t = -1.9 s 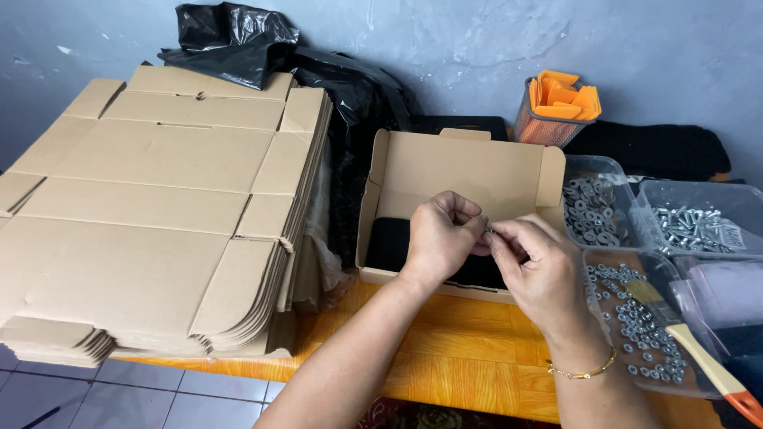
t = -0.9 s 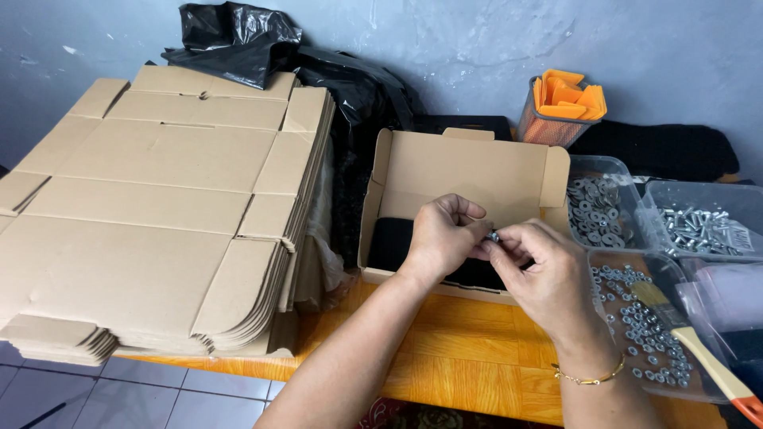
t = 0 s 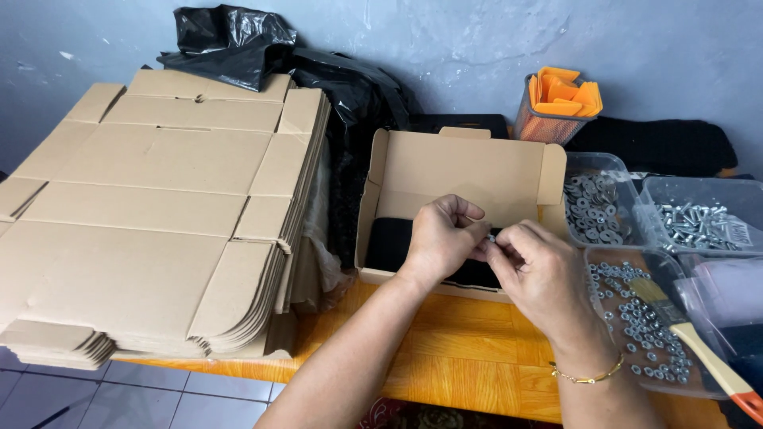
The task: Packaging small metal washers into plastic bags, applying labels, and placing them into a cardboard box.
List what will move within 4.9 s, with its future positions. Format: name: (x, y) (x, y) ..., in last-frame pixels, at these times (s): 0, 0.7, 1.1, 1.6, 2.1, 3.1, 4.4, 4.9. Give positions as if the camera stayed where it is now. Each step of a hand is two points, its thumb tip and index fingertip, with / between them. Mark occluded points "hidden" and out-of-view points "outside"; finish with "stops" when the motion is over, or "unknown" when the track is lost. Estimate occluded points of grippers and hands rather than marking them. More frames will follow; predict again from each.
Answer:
small metal bolt with washer and nut: (490, 238) (495, 234) stops
left hand: (483, 225)/(482, 218) (491, 222)/(485, 218) (489, 219)/(483, 216) (485, 220)/(480, 214) (489, 217)/(488, 213) (494, 224)/(499, 214) (493, 223)/(494, 212) (490, 224)/(490, 213)
right hand: (488, 241)/(497, 248) (508, 232)/(492, 222) (499, 236)/(493, 220) (488, 234)/(486, 223) (500, 230)/(496, 216) (502, 226)/(496, 213) (508, 227)/(500, 211) (499, 232)/(490, 216)

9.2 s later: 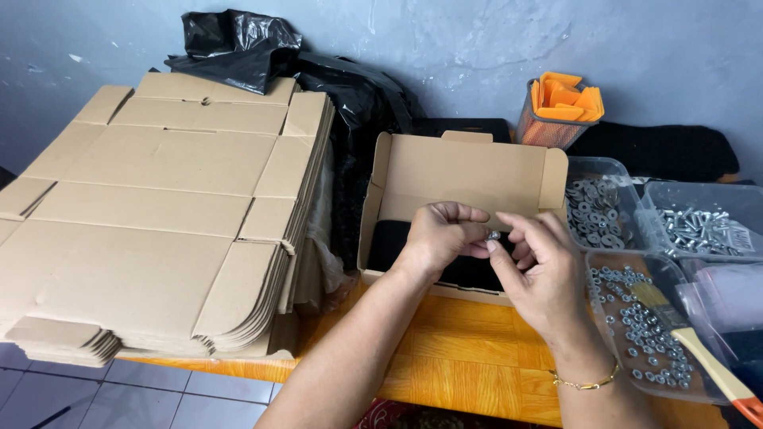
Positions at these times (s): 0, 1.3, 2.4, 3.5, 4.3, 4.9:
small metal bolt with washer and nut: (494, 236) (495, 234) (494, 236) (497, 235) (513, 227) (512, 231)
left hand: (490, 230)/(488, 219) (493, 227)/(493, 220) (492, 232)/(489, 221) (495, 228)/(495, 221) (504, 226)/(508, 222) (507, 229)/(509, 228)
right hand: (495, 240)/(500, 216) (504, 232)/(504, 226) (496, 237)/(501, 232) (503, 234)/(502, 227) (528, 227)/(525, 212) (519, 228)/(520, 227)

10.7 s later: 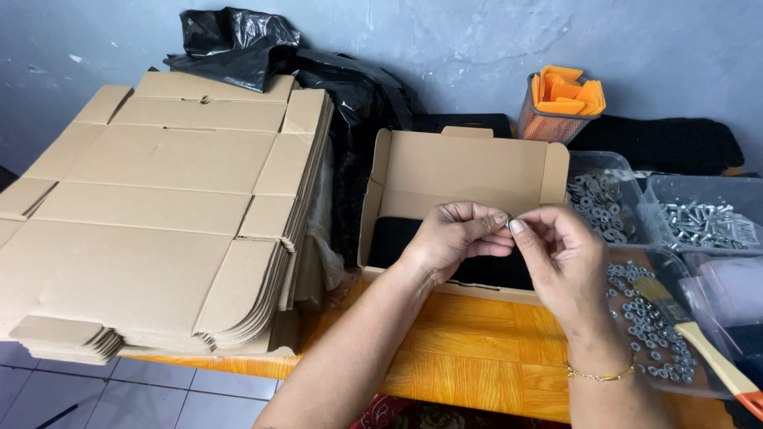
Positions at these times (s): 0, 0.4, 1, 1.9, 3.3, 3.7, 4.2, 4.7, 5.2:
small metal bolt with washer and nut: (509, 222) (510, 222) (511, 222) (510, 223) (490, 248) hidden hidden hidden hidden
left hand: (507, 217)/(509, 220) (509, 220)/(510, 222) (506, 217)/(508, 220) (507, 219)/(509, 220) (486, 248)/(487, 239) (460, 263)/(468, 263) (456, 240)/(462, 233) (448, 253)/(444, 246) (459, 258)/(458, 244)
right hand: (512, 221)/(514, 220) (515, 222)/(515, 227) (515, 225)/(516, 216) (516, 225)/(516, 216) (496, 243)/(495, 229) (492, 247)/(491, 235) (487, 251)/(487, 240) (483, 254)/(484, 245) (480, 256)/(483, 247)

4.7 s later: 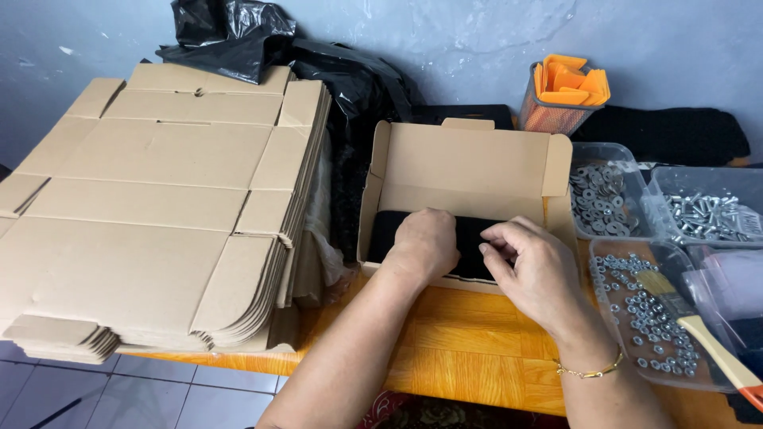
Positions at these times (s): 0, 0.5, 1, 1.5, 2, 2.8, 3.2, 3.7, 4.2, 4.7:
small clear zip bag: hidden hidden hidden hidden (732, 284) outside (580, 250) (490, 217) (455, 210) (447, 206)
left hand: (447, 246)/(443, 240) (458, 252)/(457, 237) (461, 240)/(440, 222) (488, 207)/(483, 204) (483, 205)/(480, 206) (489, 212)/(484, 211) (500, 192)/(508, 208) (485, 205)/(480, 202) (464, 184)/(457, 186) (456, 181)/(452, 180)
right hand: (482, 247)/(483, 238) (479, 249)/(482, 240) (480, 249)/(476, 239) (633, 290)/(619, 251) (727, 280)/(736, 260) outside (622, 250)/(606, 233) (495, 216)/(503, 197) (464, 177)/(460, 186) (463, 196)/(463, 199)

